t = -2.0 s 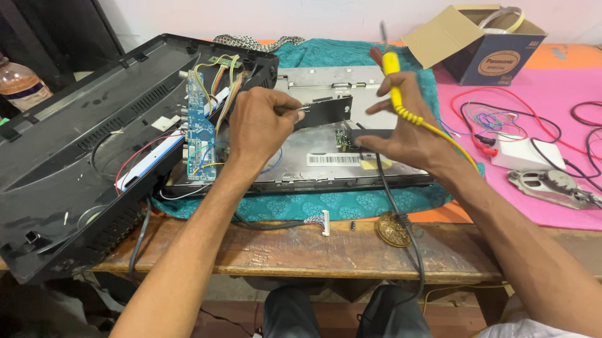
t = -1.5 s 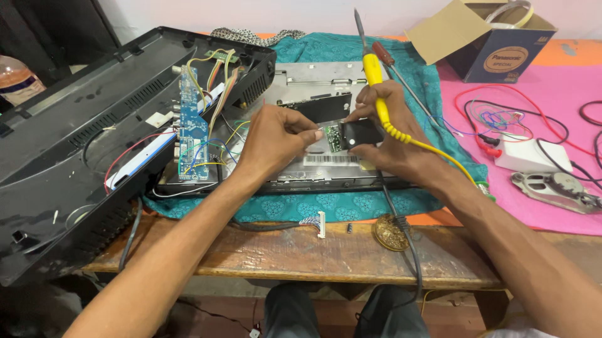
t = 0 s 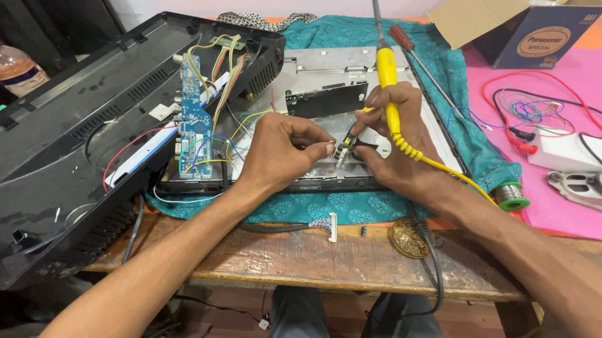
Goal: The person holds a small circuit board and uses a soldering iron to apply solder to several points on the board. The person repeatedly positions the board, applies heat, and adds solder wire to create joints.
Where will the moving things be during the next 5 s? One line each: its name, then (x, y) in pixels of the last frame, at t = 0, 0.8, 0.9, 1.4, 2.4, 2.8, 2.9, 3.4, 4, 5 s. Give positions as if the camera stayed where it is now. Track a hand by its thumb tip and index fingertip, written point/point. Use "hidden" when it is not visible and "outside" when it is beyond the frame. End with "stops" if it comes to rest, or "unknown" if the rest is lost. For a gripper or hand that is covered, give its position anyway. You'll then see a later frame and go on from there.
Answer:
yellow soldering iron: (387, 71) (384, 62) (382, 60) (377, 58) (376, 66) (377, 66) (378, 65) (380, 65) (383, 63) (389, 63)
small green circuit board with black cover: (349, 144) (349, 149) (347, 146) (343, 143) (340, 134) (342, 133) (344, 133) stops
short piece of solder wire: (331, 143) (323, 121) (322, 124) (323, 129) (316, 121) (315, 120) (317, 119) (319, 122) (320, 121) (324, 124)
left hand: (331, 148)/(331, 143) (319, 127)/(324, 123) (319, 130)/(322, 126) (321, 134)/(322, 129) (314, 125)/(317, 124) (313, 125)/(313, 123) (315, 125)/(313, 123) (317, 127)/(315, 124) (319, 127)/(317, 124) (324, 130)/(321, 128)
right hand: (354, 149)/(377, 101) (352, 141)/(375, 90) (349, 138)/(372, 91) (347, 131)/(369, 88) (347, 137)/(370, 95) (348, 137)/(370, 94) (349, 136)/(371, 94) (352, 136)/(373, 93) (346, 138)/(379, 90) (357, 130)/(379, 87)

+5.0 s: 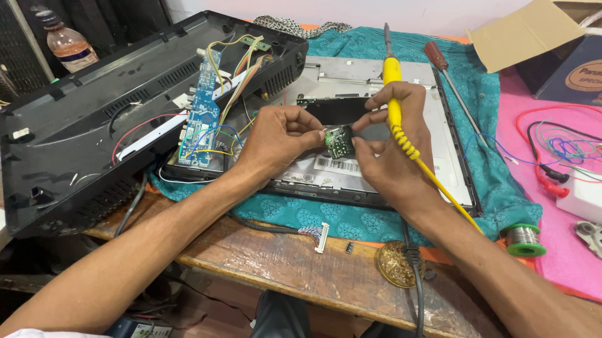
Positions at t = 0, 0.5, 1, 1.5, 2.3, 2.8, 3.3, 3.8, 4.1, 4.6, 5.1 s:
yellow soldering iron: (392, 75) (390, 81) (376, 81) (385, 74) (399, 77) stops
short piece of solder wire: (325, 131) (326, 128) (324, 128) (326, 133) (324, 138) (319, 134) (304, 118) (303, 122) (309, 127) stops
left hand: (323, 136)/(322, 134) (324, 134)/(322, 133) (322, 133)/(322, 131) (324, 138)/(322, 134) (325, 141)/(325, 136) (322, 141)/(322, 135) (303, 126)/(306, 124) (304, 132)/(304, 126) (311, 132)/(315, 131) stops
right hand: (355, 140)/(378, 98) (346, 154)/(370, 106) (347, 154)/(361, 109) (347, 151)/(366, 104) (350, 149)/(391, 88) (354, 143)/(390, 96) (356, 141)/(390, 95) (357, 142)/(389, 96) stops

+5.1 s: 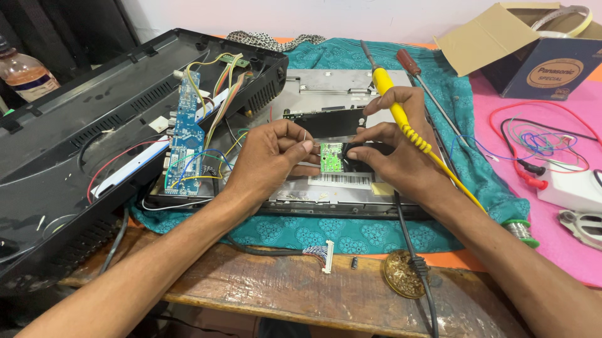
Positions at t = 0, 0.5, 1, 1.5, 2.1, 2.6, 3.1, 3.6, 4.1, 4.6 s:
yellow soldering iron: (385, 86) (383, 86) (381, 90) (381, 89) (382, 88) (381, 87) (380, 86) (386, 75) outside (579, 320)
small green circuit board with black cover: (346, 157) (346, 162) (345, 165) (345, 162) (345, 158) (346, 157) (348, 158) (354, 162) (362, 165) (363, 163)
short piece of solder wire: (305, 137) (305, 136) (306, 140) (305, 141) (313, 146) (313, 146) (315, 148) (312, 155) stops
left hand: (311, 144)/(313, 145) (310, 143)/(313, 144) (311, 145)/(313, 147) (311, 146)/(314, 147) (315, 153)/(316, 150) (315, 154)/(315, 149) (318, 157)/(317, 148) (321, 165)/(322, 150) (325, 170)/(327, 156) (323, 170)/(325, 154)
right hand: (353, 152)/(381, 109) (354, 156)/(384, 111) (351, 161)/(382, 119) (352, 160)/(381, 118) (354, 153)/(383, 111) (356, 152)/(383, 110) (356, 153)/(382, 110) (361, 146)/(391, 103) outside outside/(600, 323)

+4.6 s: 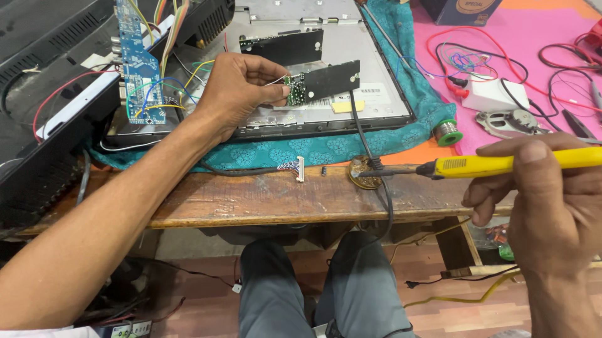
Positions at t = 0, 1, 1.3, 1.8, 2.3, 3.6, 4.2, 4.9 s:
yellow soldering iron: (484, 166) (490, 105) (400, 31) (412, 28) (395, 27) (390, 25) (394, 26) (399, 1)
right hand: (538, 153)/(497, 167) (531, 116)/(495, 128) (438, 3)/(421, 31) outside/(424, 28) outside/(409, 23) outside/(400, 20) outside/(408, 24) outside/(413, 7)

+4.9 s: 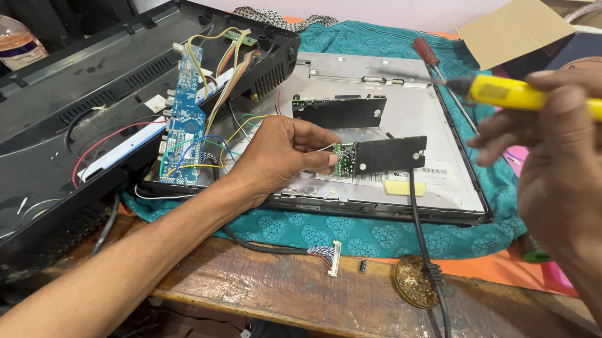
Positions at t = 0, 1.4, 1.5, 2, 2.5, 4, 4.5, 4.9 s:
yellow soldering iron: (510, 94) (408, 97) (405, 99) (405, 96) (407, 98) stops
small green circuit board with black cover: (379, 156) (379, 166) (377, 166) (370, 168) (371, 169) stops
short piece of solder wire: (325, 148) (327, 158) (326, 158) (327, 157) (328, 159) (318, 137) (323, 145) (318, 143)
left hand: (333, 160)/(335, 142) (342, 171)/(348, 156) (342, 170)/(347, 154) (338, 172)/(342, 154) (335, 171)/(341, 153) (321, 142)/(328, 139) (326, 147)/(324, 143) (328, 147)/(320, 143)
right hand: (564, 101)/(530, 102) (371, 176)/(405, 131) (371, 176)/(405, 128) (377, 166)/(410, 120) (376, 168)/(407, 125) stops

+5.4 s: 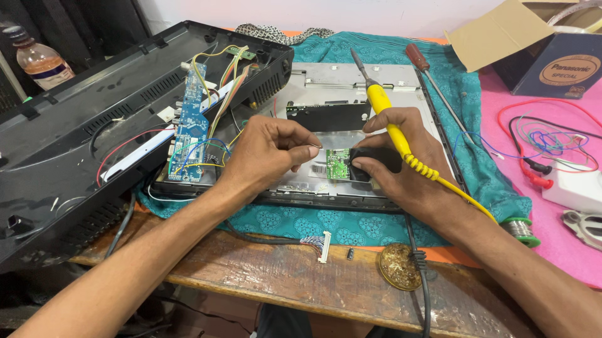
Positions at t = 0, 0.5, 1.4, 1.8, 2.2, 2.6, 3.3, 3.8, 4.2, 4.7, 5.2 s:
short piece of solder wire: (317, 147) (315, 145) (322, 147) (320, 144) (313, 149) (314, 124) (309, 140) (306, 151) (306, 148) (323, 150) (340, 152)
left hand: (317, 152)/(317, 151) (316, 149)/(317, 151) (318, 152)/(318, 151) (319, 152)/(319, 147) (313, 154)/(317, 154) (309, 119)/(314, 119) (310, 128)/(310, 133) (324, 155)/(321, 151) (320, 151)/(319, 151) (318, 141)/(320, 139) (335, 159)/(336, 157)

